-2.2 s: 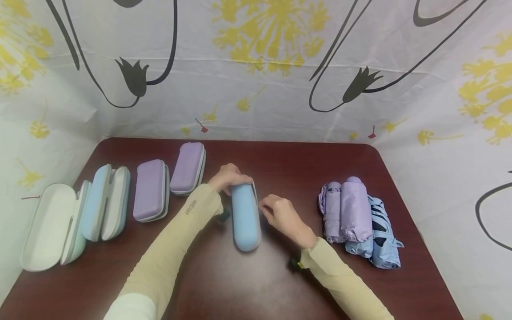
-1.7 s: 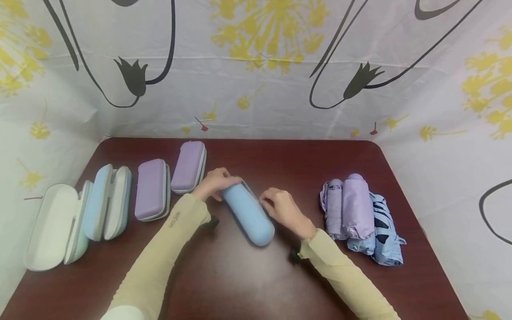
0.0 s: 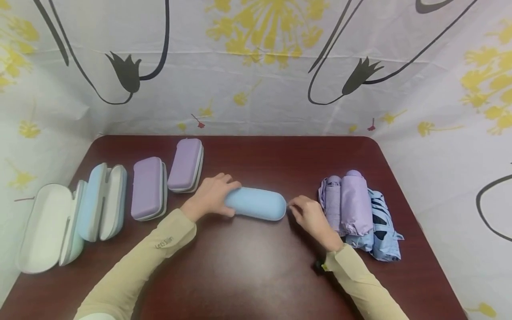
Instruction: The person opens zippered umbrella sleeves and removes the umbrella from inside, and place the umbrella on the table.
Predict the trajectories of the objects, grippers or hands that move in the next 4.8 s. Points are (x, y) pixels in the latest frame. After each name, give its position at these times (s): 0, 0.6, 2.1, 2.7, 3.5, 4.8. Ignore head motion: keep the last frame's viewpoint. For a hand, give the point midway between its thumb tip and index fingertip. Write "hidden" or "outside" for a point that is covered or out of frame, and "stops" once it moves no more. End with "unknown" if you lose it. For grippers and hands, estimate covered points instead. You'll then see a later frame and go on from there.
left hand: (243, 199) (242, 200) (242, 200) (241, 200) (240, 201) (225, 197)
right hand: (294, 206) (295, 209) (293, 218) (287, 219) (250, 221) (277, 202)

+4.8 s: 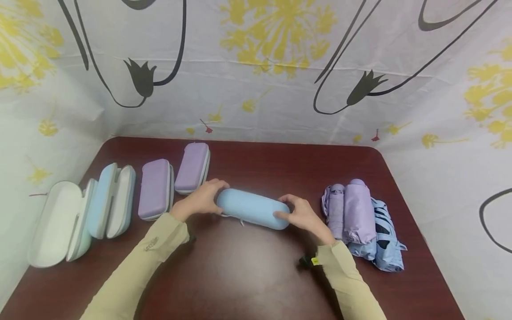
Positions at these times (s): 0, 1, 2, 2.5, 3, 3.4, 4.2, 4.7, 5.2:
light blue zippered umbrella case: (253, 209) (253, 219) (249, 219) (247, 218) (248, 218) (248, 218) (238, 210) (224, 185) (224, 180)
mint green folded umbrella: hidden hidden (257, 219) (257, 219) (260, 219) (263, 219) (279, 210) (345, 205) (391, 220)
left hand: (231, 200) (254, 185) (246, 210) (238, 212) (241, 210) (243, 210) (230, 201) (217, 178) (216, 172)
right hand: (281, 207) (264, 228) (271, 216) (277, 215) (262, 212) (264, 214) (286, 202) (351, 196) (394, 210)

